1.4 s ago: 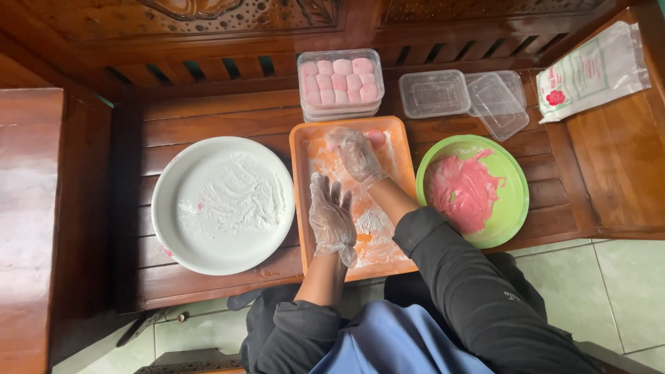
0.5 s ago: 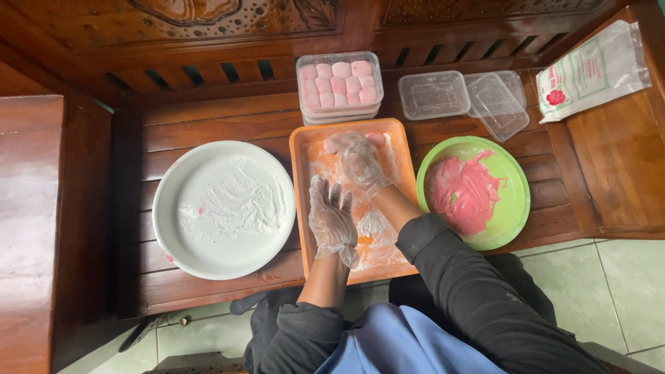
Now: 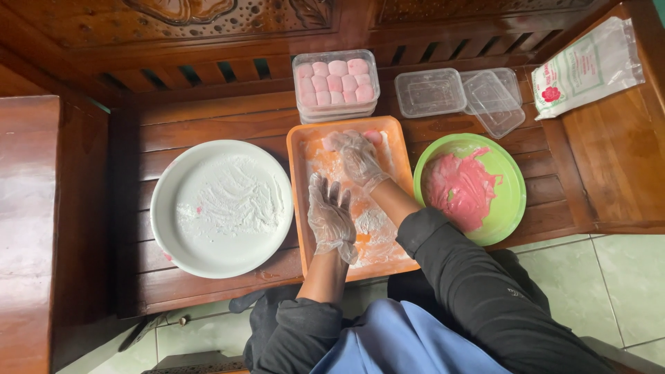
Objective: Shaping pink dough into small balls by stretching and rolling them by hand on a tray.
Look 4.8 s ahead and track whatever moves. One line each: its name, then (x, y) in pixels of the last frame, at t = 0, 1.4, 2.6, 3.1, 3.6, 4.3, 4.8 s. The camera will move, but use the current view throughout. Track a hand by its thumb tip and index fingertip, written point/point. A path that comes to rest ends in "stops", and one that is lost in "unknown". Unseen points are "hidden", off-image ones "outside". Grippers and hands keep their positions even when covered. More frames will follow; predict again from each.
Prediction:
stretchy piece of pink dough: hidden hidden hidden hidden hidden (503, 205) (555, 190)
left hand: (315, 182)/(317, 176) (458, 248)/(447, 233) (452, 248)/(445, 233) (452, 246)/(443, 233) (452, 247)/(443, 236) (452, 246)/(444, 233) (459, 253)/(458, 236)
right hand: (340, 145)/(331, 141) (459, 204)/(462, 205) (465, 216)/(468, 216) (511, 210)/(507, 212) (466, 218)/(468, 208) (501, 207)/(504, 208) (541, 194)/(545, 181)

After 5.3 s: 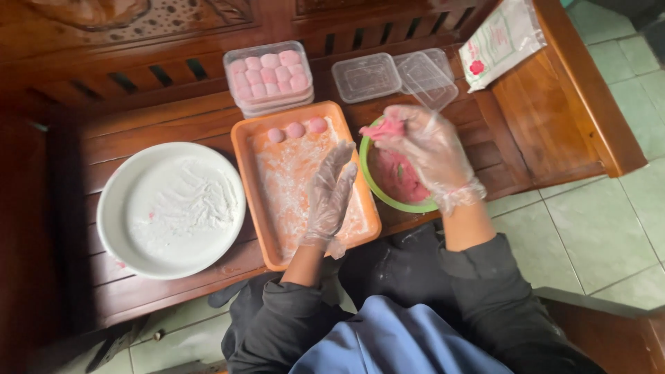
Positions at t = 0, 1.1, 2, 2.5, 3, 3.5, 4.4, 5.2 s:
stretchy piece of pink dough: (384, 129) (315, 154) (322, 154) (316, 151) (319, 148) (316, 141) (307, 155) (310, 152)
left hand: (355, 168)/(345, 146) (314, 154)/(309, 142) (313, 153)/(310, 150) (289, 150)/(288, 152) (278, 153)/(280, 153) (274, 148)/(284, 147) (308, 154)/(299, 149) (295, 151)/(290, 147)
right hand: (383, 142)/(386, 115) (316, 169)/(326, 122) (322, 152)/(334, 135) (342, 139)/(352, 125) (359, 136)/(360, 126) (345, 145)/(347, 124) (300, 163)/(319, 118) (326, 146)/(337, 136)

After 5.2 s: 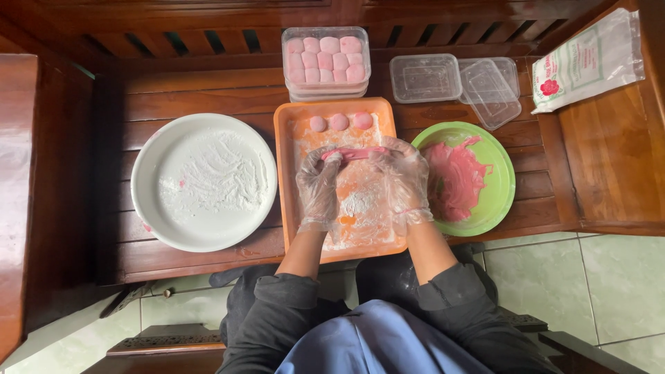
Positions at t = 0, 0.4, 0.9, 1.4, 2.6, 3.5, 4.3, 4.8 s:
left hand: (339, 150)/(333, 144) (332, 151)/(327, 146) (318, 147)/(318, 148) (325, 144)/(332, 141) (354, 156)/(349, 154) (329, 150)/(329, 152) (314, 144)/(323, 146) (344, 157)/(350, 154)
right hand: (371, 150)/(384, 141) (391, 143)/(390, 143) (409, 138)/(399, 138) (378, 143)/(375, 139) (355, 161)/(373, 139) (389, 145)/(390, 139) (386, 144)/(385, 138) (351, 162)/(354, 153)

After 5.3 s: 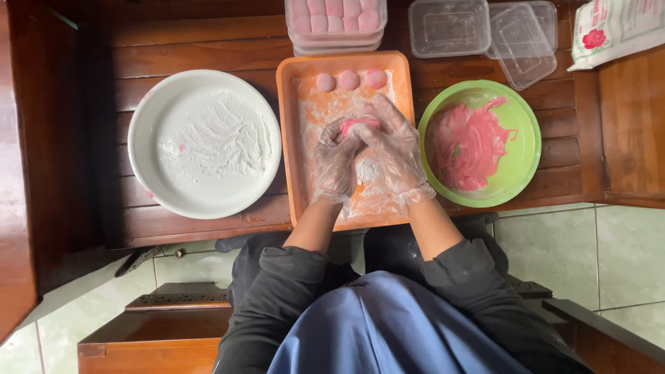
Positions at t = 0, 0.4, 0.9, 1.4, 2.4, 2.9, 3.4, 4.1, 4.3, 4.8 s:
stretchy piece of pink dough: (357, 125) (367, 122) (370, 119) (371, 110) (370, 119) (371, 120) (366, 116) (365, 107) (365, 102) (373, 118)
left hand: (360, 125)/(349, 119) (362, 123)/(356, 115) (350, 113)/(348, 119) (325, 106)/(332, 110) (375, 120)/(370, 113) (362, 121)/(358, 119) (349, 109)/(346, 112) (318, 104)/(320, 114) (312, 105)/(316, 114) (353, 110)/(360, 111)
right hand: (357, 127)/(374, 100) (369, 127)/(379, 112) (393, 113)/(402, 100) (416, 97)/(412, 93) (366, 123)/(371, 104) (360, 129)/(374, 108) (382, 116)/(400, 92) (406, 95)/(409, 82) (400, 107)/(407, 90) (389, 114)/(394, 100)

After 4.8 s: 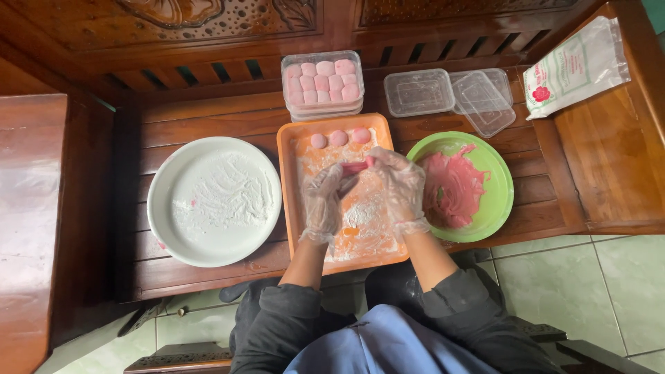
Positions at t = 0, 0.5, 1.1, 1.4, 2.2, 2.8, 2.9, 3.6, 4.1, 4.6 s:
stretchy piece of pink dough: (356, 166) (354, 174) (350, 168) (350, 166) (352, 165) (348, 179) (353, 177) (354, 170) (354, 163) (354, 158)
left hand: (339, 161)/(346, 161) (353, 170)/(347, 171) (336, 164)/(333, 165) (326, 161)/(325, 164) (319, 160)/(319, 167) (359, 173)/(353, 176) (359, 172)/(352, 176) (344, 165)/(341, 165) (319, 159)/(319, 163) (303, 159)/(308, 167)
right hand: (369, 162)/(372, 151) (342, 177)/(348, 164) (365, 169)/(370, 148) (371, 164)/(388, 136) (384, 170)/(395, 137) (348, 175)/(352, 166) (349, 177)/(353, 160) (365, 168)/(381, 142) (385, 158)/(395, 137) (396, 150)/(399, 136)

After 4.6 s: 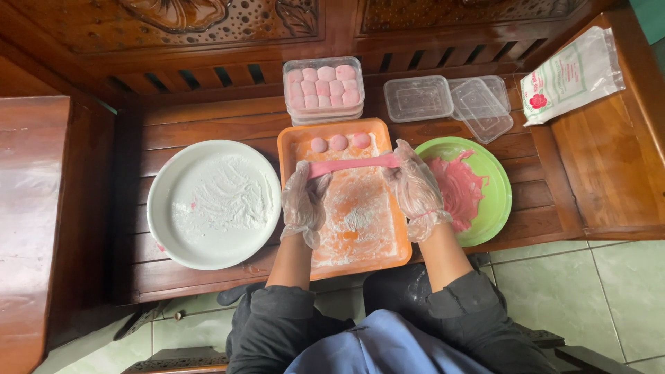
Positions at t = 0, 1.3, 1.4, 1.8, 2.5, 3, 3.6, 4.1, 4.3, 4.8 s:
stretchy piece of pink dough: (354, 163) (356, 177) (356, 177) (351, 173) (354, 169) (357, 164) (353, 173) stops
left hand: (304, 164)/(309, 171) (351, 172)/(349, 171) (348, 172)/(346, 171) (335, 168)/(334, 168) (313, 164)/(315, 168) (320, 164)/(323, 171) (358, 169)/(355, 168) (363, 177)/(355, 175) (359, 175)/(353, 175) (342, 172)/(338, 171)
right hand: (396, 155)/(399, 142) (348, 183)/(359, 160) (346, 182)/(359, 159) (360, 174)/(373, 151) (391, 155)/(390, 144) (391, 166)/(399, 141) (359, 176)/(368, 155) (362, 173)/(372, 147) (361, 170)/(373, 150) (365, 172)/(379, 145)

